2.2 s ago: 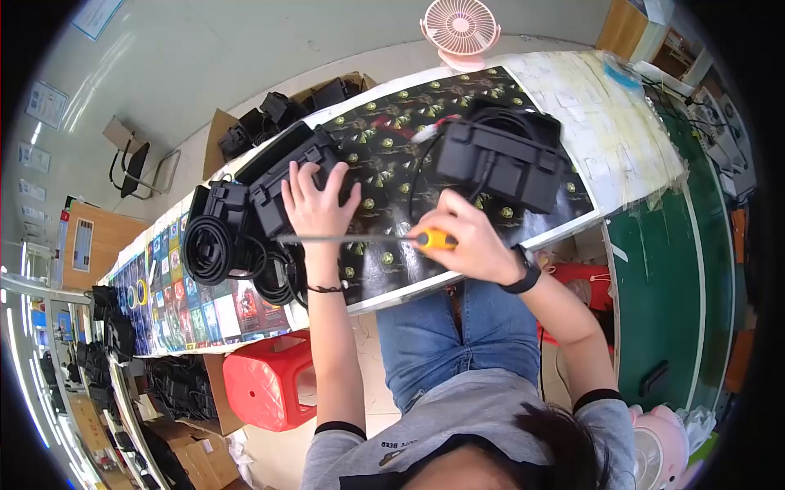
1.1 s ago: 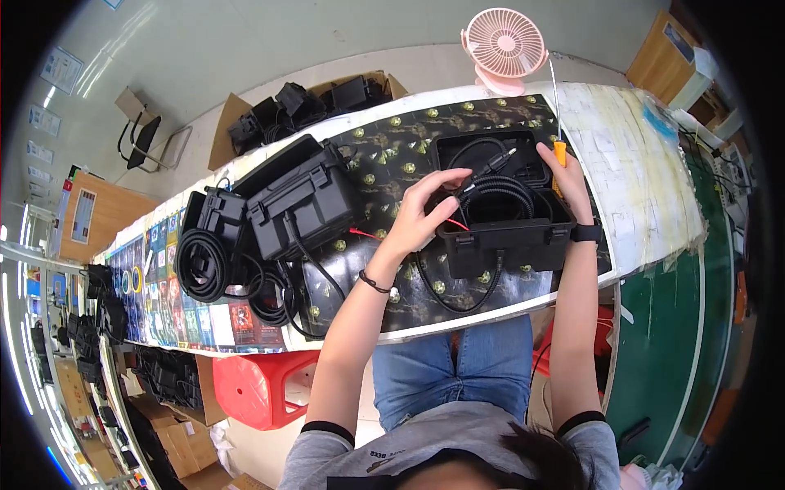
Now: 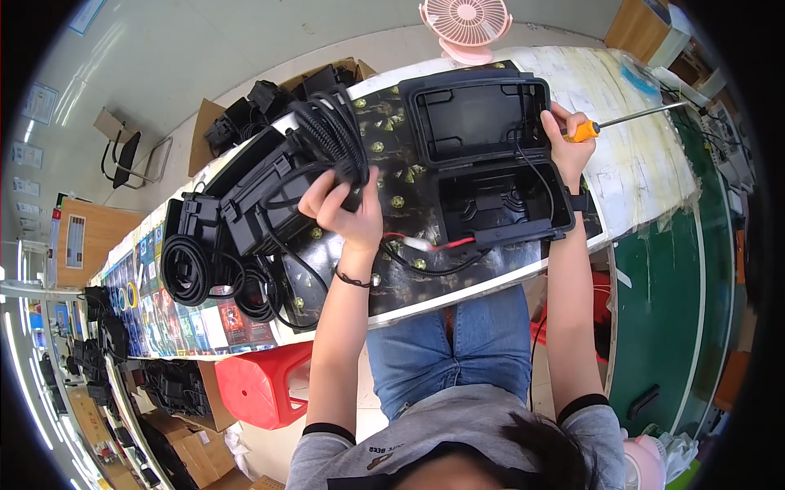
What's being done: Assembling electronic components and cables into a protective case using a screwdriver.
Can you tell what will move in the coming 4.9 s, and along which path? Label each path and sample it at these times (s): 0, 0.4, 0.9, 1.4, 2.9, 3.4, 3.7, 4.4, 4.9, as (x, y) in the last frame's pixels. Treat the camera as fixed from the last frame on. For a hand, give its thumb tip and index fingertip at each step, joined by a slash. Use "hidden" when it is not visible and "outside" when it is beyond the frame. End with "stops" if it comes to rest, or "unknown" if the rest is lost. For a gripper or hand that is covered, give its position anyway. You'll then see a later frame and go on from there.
yellow-handled screwdriver: (596, 127) (595, 133) (572, 115) (541, 118) (582, 114) (577, 114) (550, 109) (532, 107) (576, 122)
black plastic hinged case: (491, 165) (491, 173) (473, 169) (473, 170) (489, 137) (486, 132) (452, 148) (456, 155) (475, 145)
coiled black cable: (331, 137) (366, 131) stops
red wire with white fuse holder: (420, 244) (420, 244) (451, 242) (447, 238) (434, 257) (441, 253) (388, 197) (452, 208) (461, 201)
left hand: (377, 169)/(347, 167) (392, 166)/(383, 147) (461, 258)/(448, 234) (459, 250)/(442, 229) (432, 228)/(461, 227) (436, 215)/(456, 199) (389, 192)/(362, 151) (444, 239)/(438, 216) (436, 222)/(414, 209)
right hand: (541, 113)/(565, 128) (541, 114)/(566, 131) (537, 103)/(551, 119) (516, 116)/(526, 132) (548, 115)/(564, 111) (543, 111)/(558, 111) (509, 121)/(529, 112) (498, 119)/(511, 118) (531, 121)/(555, 132)

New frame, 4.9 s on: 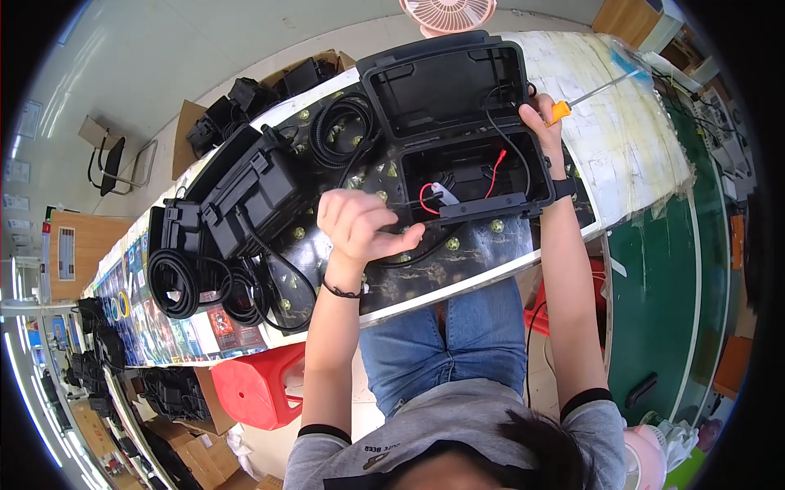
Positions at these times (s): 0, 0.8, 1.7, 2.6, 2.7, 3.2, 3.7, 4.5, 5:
yellow-handled screwdriver: (565, 108) (564, 116) (572, 123) (569, 128) (568, 127) (565, 125) (555, 123) (558, 100) (574, 107)
black plastic hinged case: (460, 135) (458, 133) (461, 132) (454, 140) (453, 139) (452, 134) (439, 144) (452, 147) (462, 147)
red wire with white fuse holder: (446, 195) (457, 191) (448, 203) (457, 211) (456, 211) (477, 195) (467, 207) (446, 218) (440, 217)
left hand: (421, 217)/(396, 205) (427, 202)/(431, 194) (442, 225)/(419, 217) (437, 232)/(435, 212) (437, 231)/(439, 210) (441, 220)/(448, 198) (486, 229)/(504, 208) (498, 232)/(518, 205) (491, 232)/(505, 211)
right hand: (518, 108)/(544, 119) (513, 104)/(539, 121) (526, 114)/(540, 120) (520, 127)/(519, 107) (523, 129)/(522, 109) (519, 116)/(528, 112) (513, 124)/(504, 98) (553, 103)/(503, 92) (574, 116)/(522, 91)

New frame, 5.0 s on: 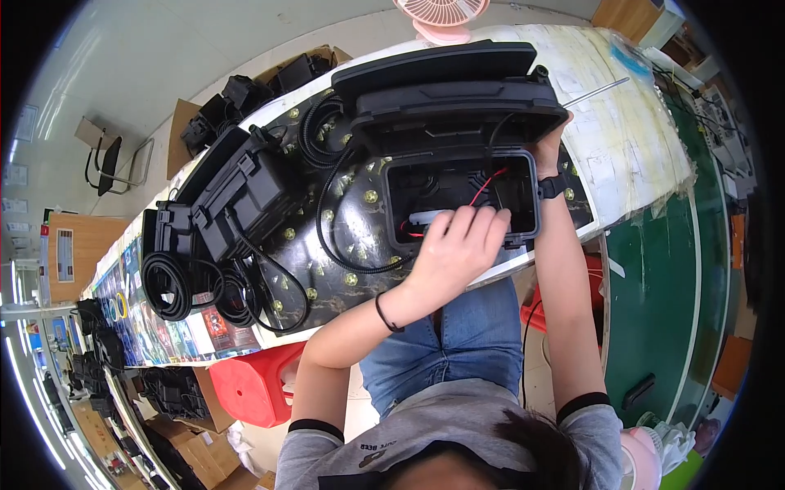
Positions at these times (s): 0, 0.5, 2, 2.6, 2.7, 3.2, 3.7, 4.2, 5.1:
yellow-handled screwdriver: (572, 103) (569, 103) (559, 105) (549, 104) stops
black plastic hinged case: (454, 145) (454, 137) (464, 159) (458, 141) (459, 143) (452, 146) stops
left hand: (484, 233)/(499, 211) (423, 233)/(364, 161) (420, 241)/(404, 157) (438, 231)/(395, 141) (441, 229)/(394, 145) (425, 224)/(404, 160) (426, 223)/(413, 166) (431, 228)/(390, 154) (423, 221)/(389, 148)
right hand: (571, 113)/(517, 86) (547, 93)/(513, 85) (533, 91)/(518, 85) (509, 88)/(530, 111) (510, 89)/(530, 112) (507, 91)/(526, 113) stops

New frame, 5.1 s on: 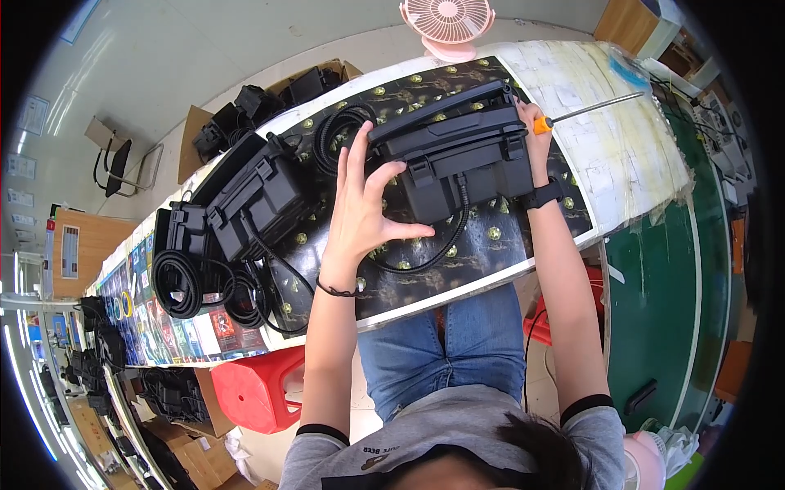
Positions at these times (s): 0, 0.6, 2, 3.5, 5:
black plastic hinged case: (456, 153) (448, 147) (454, 156) (451, 168) (448, 168)
left hand: (430, 227)/(400, 158) (425, 193)/(386, 157) (421, 197)/(406, 168) (422, 201)/(396, 186) (443, 244)/(433, 178)
right hand: (510, 104)/(525, 124) (523, 110)/(513, 103) (519, 95)/(518, 97) (528, 104)/(507, 104) (523, 99)/(504, 98)

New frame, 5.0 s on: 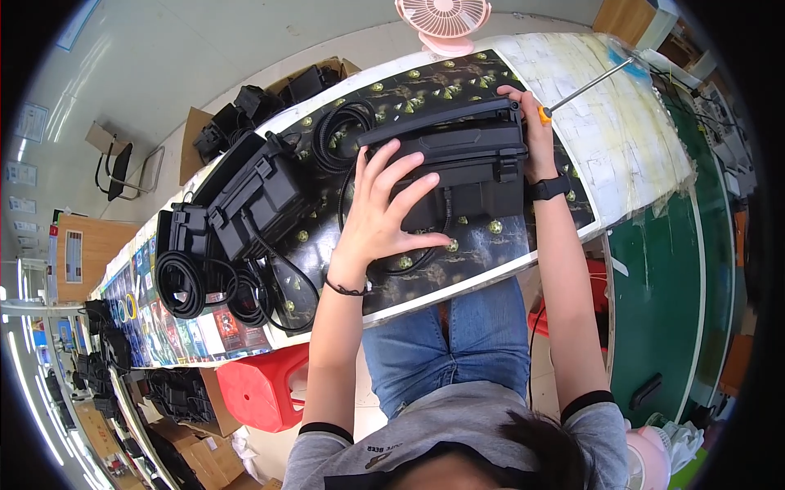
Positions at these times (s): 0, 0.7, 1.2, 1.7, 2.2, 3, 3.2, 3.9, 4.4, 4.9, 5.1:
yellow-handled screwdriver: (547, 113) (535, 155) (550, 155) (477, 193) (464, 217) (497, 246) (487, 245) (475, 248) (463, 271) (449, 266) (447, 265)
black plastic hinged case: (448, 162) (444, 147) (441, 142) stops
left hand: (444, 239)/(431, 172) (436, 201)/(417, 160) (437, 197)/(417, 156) (439, 197)/(414, 153) (434, 190)/(413, 150) (414, 187)/(389, 145) (417, 185)/(362, 129) (414, 183)/(375, 129) stops
right hand: (521, 92)/(502, 91) (512, 148)/(512, 141) (506, 142)/(509, 108) (482, 180)/(495, 121) (470, 203)/(493, 142) (504, 276)/(509, 242) (493, 271)/(498, 235) (473, 272)/(475, 244) (467, 286)/(451, 270) (447, 284)/(441, 260) (443, 283)/(444, 256)

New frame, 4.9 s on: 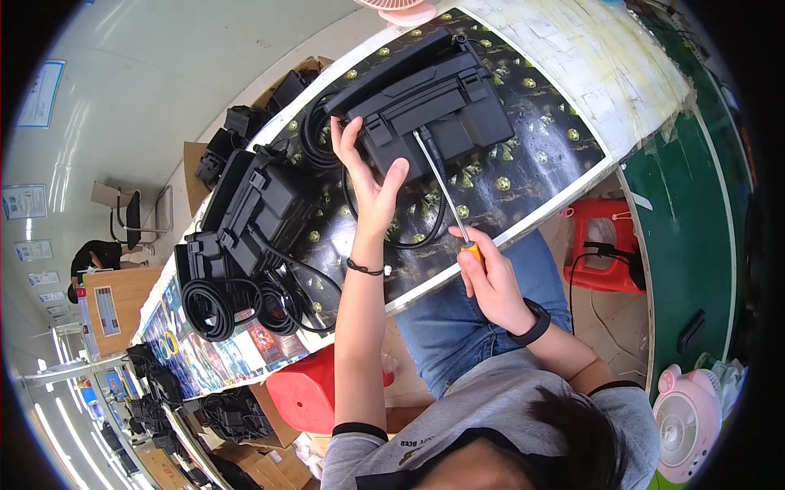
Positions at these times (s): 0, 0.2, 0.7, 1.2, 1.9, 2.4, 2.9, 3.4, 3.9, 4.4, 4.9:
yellow-handled screwdriver: (464, 235) (462, 234) (465, 240) (475, 268) (498, 46) (497, 51) stops
left hand: (406, 161)/(355, 117) (407, 161)/(355, 117) (405, 160)/(355, 115) (407, 160)/(355, 115) (394, 159)/(351, 115) (375, 162)/(330, 122) (373, 162)/(330, 122) (444, 103)/(423, 62) (443, 103)/(431, 57) (442, 103)/(432, 69) (371, 115)/(367, 99)
right hand: (465, 254)/(455, 230) (462, 253)/(457, 225) (483, 235)/(449, 238) (477, 287)/(466, 286) (484, 46)/(479, 44) (480, 55)/(476, 49) (471, 57)/(469, 50) stops

